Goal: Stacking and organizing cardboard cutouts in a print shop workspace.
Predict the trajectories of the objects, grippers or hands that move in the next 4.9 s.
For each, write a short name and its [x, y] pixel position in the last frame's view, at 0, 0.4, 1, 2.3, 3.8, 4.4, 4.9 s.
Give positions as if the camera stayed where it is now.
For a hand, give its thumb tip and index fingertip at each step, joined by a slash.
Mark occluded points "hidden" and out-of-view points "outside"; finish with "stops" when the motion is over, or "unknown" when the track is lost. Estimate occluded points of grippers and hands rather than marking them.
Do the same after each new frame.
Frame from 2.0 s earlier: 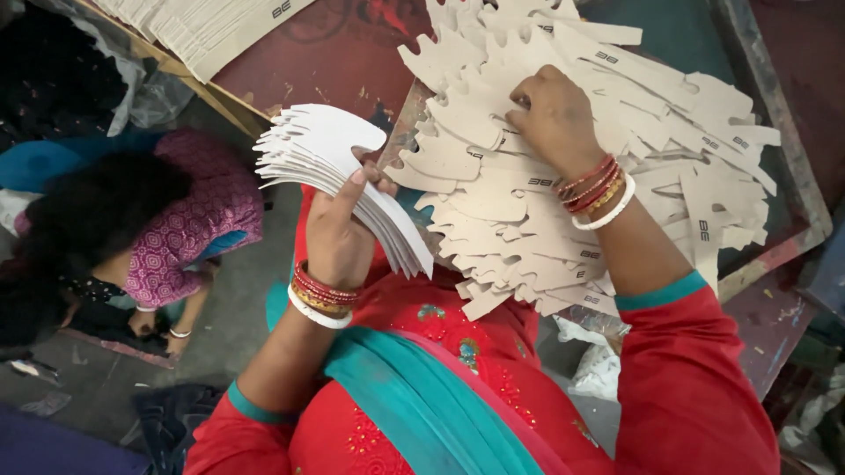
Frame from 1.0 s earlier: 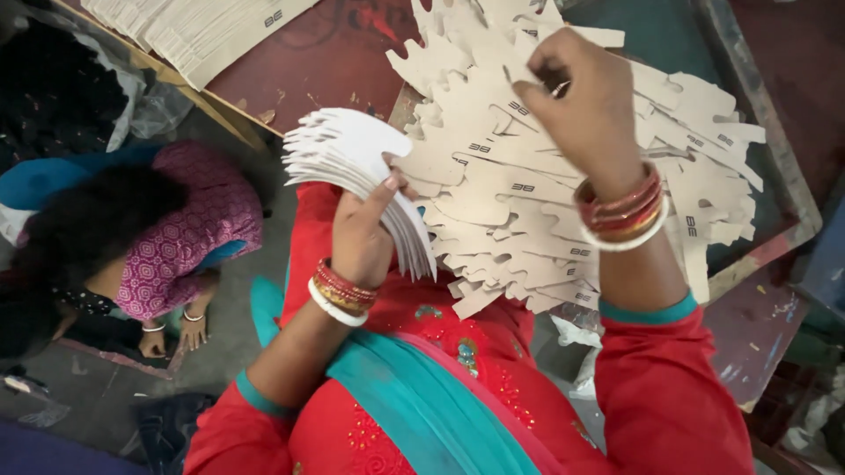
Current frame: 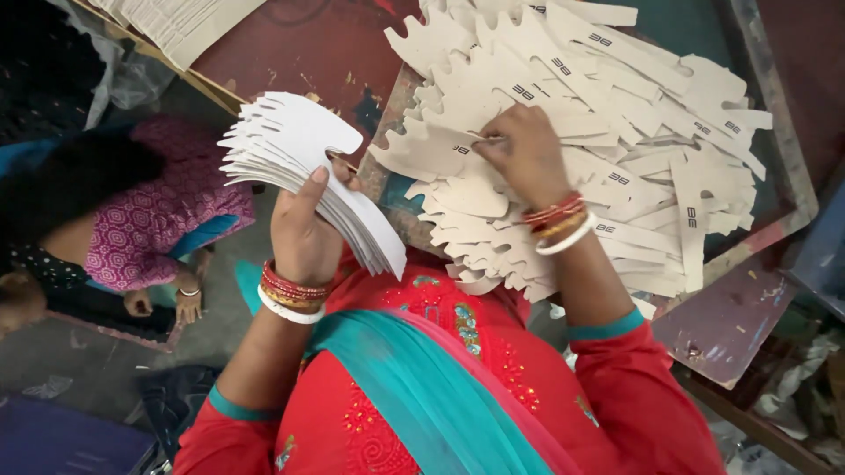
thick stack of white cardboard cutouts: [314, 161] [322, 162] [370, 157] [308, 159] stops
notched cardboard cutout: [442, 148] [462, 135] [387, 116] hidden hidden hidden hidden
left hand: [318, 171]/[329, 160] [331, 174]/[343, 163] [397, 177]/[401, 156] [343, 179]/[350, 159] [336, 179]/[342, 153] [344, 181]/[350, 157] [352, 180]/[351, 156]
right hand: [482, 148]/[490, 135] [499, 137]/[503, 114] [432, 189]/[430, 176] [465, 128]/[478, 121] [496, 134]/[493, 104] [472, 147]/[481, 133] [461, 157]/[467, 144]

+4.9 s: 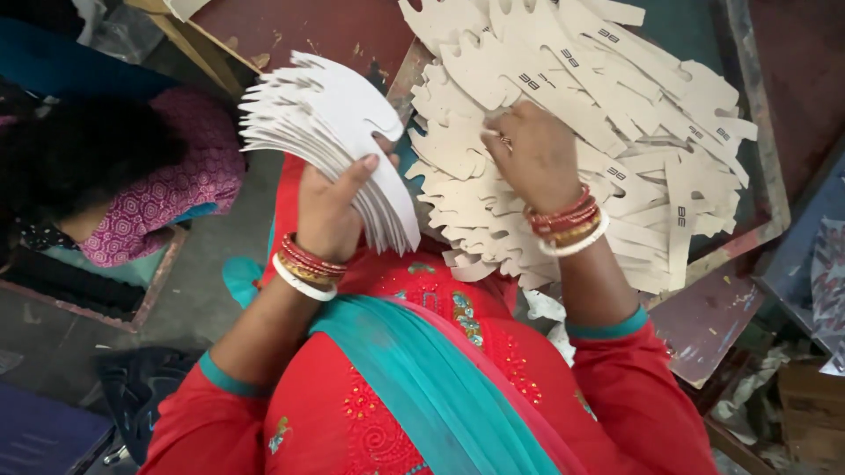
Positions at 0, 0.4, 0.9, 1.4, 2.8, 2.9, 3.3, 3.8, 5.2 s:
thick stack of white cardboard cutouts: [333, 132] [319, 127] [345, 127] [360, 130] [351, 123] [343, 120] [334, 118] [343, 126] [330, 118]
left hand: [374, 162]/[374, 137] [355, 153]/[348, 125] [390, 163]/[389, 140] [386, 158]/[386, 135] [371, 150]/[374, 118] [361, 149]/[365, 117] [351, 145]/[353, 114] [364, 149]/[366, 117] [359, 140]/[356, 115]
right hand: [479, 151]/[485, 139] [499, 142]/[501, 118] [506, 98]/[521, 81] [525, 84]/[542, 72] [559, 53]/[580, 38] [565, 43]/[584, 32] [500, 93]/[502, 69] [494, 55]/[492, 35] [500, 119]/[510, 106]

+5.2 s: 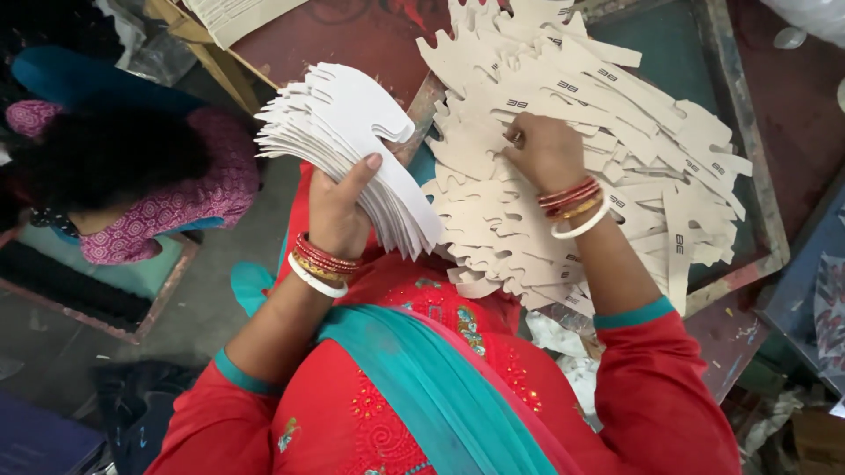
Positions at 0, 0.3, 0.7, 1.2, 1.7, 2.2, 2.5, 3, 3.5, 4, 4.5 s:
thick stack of white cardboard cutouts: [350, 140] [358, 141] [335, 128] [312, 96] [302, 84] [292, 61] [296, 76] [304, 67] [316, 61] [314, 34] [315, 29]
notched cardboard cutout: [491, 119] [455, 64] hidden hidden hidden hidden hidden hidden hidden hidden hidden
left hand: [375, 160]/[373, 138] [388, 157]/[387, 134] [374, 157]/[363, 123] [356, 130]/[365, 112] [340, 125]/[330, 21] [338, 86]/[317, 34] [320, 93]/[301, 27] [349, 99]/[323, 31] [288, 104]/[276, 38] [294, 87]/[286, 22] [308, 79]/[277, 17]
right hand: [505, 148]/[514, 137] [480, 93]/[485, 77] [413, 111]/[392, 107] [395, 149]/[364, 41] [371, 87]/[331, 23] [380, 71]/[351, 9] [380, 84]/outside [368, 82]/[349, 10] [395, 62]/[375, 0] [378, 48]/outside [376, 31]/outside

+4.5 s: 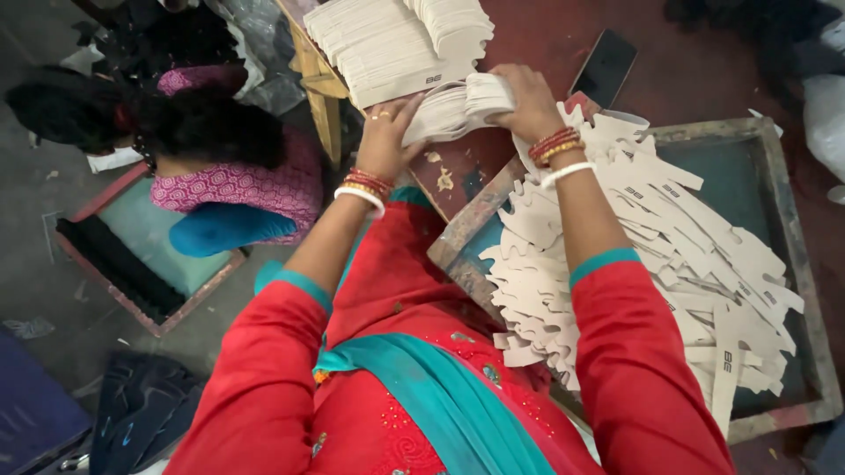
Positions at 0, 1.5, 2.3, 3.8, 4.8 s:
left hand: [424, 144]/[419, 94] [497, 196]/[501, 165] [511, 213]/[519, 230] [498, 210]/[494, 232] [500, 218]/[499, 235]
right hand: [488, 121]/[493, 69] [664, 205]/[675, 188] [599, 227]/[591, 217] [680, 205]/[687, 207] [667, 199]/[684, 192]

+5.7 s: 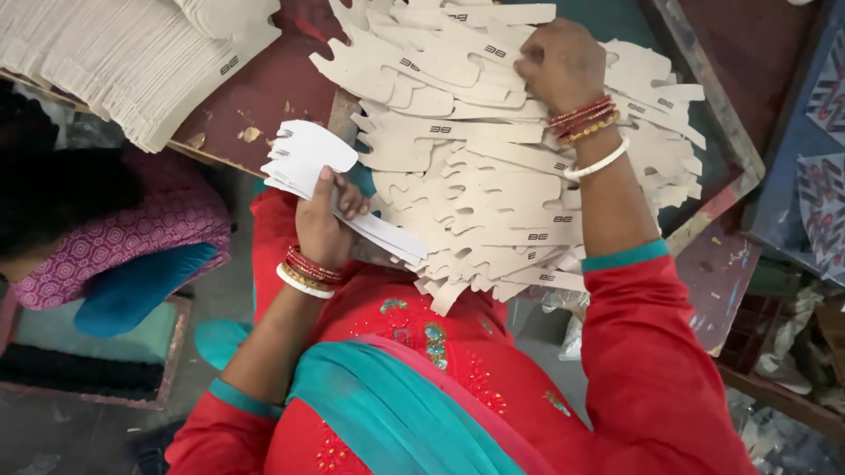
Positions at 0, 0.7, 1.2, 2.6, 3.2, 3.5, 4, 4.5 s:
thin stack of white cardboard cutouts: [325, 174] [327, 171] [325, 177] [330, 172] [322, 172] [331, 159] [343, 152] [342, 145]
left hand: [325, 168]/[339, 186] [333, 169]/[347, 184] [332, 165]/[348, 179] [341, 167]/[350, 169] [324, 165]/[343, 175] [336, 169]/[347, 161] [354, 141]/[371, 148] [355, 137]/[388, 144]
right hand: [520, 63]/[530, 54] outside outside [381, 111]/[382, 109] [404, 44]/[415, 28] [428, 35]/[430, 8] [443, 58]/[452, 35] [367, 151]/[366, 130]

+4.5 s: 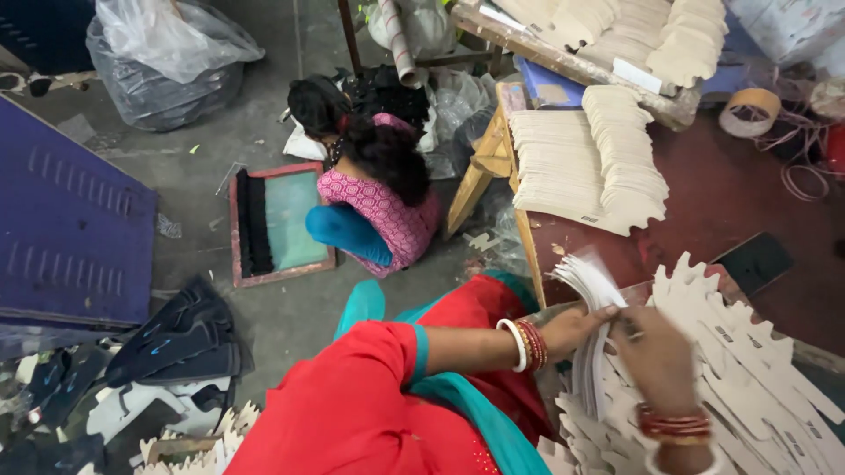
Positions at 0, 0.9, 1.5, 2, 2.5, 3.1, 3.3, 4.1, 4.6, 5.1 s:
thin stack of white cardboard cutouts: [597, 303] [598, 298] [592, 292] [587, 287] stops
small bunch of beige cardboard cutouts: hidden hidden hidden hidden hidden hidden hidden [731, 337] [740, 343] outside
left hand: [614, 309]/[623, 334] [607, 306]/[609, 309] [599, 295]/[615, 304] [594, 282]/[597, 296] [605, 298]/[604, 302] stops
right hand: [615, 324]/[626, 314] [709, 326]/[728, 318] [643, 291]/[645, 283] [792, 398]/[810, 400] [795, 389]/[819, 383] [770, 307]/[778, 301] [783, 312]/[789, 299] [750, 358]/[775, 353] [748, 358]/[782, 346] outside

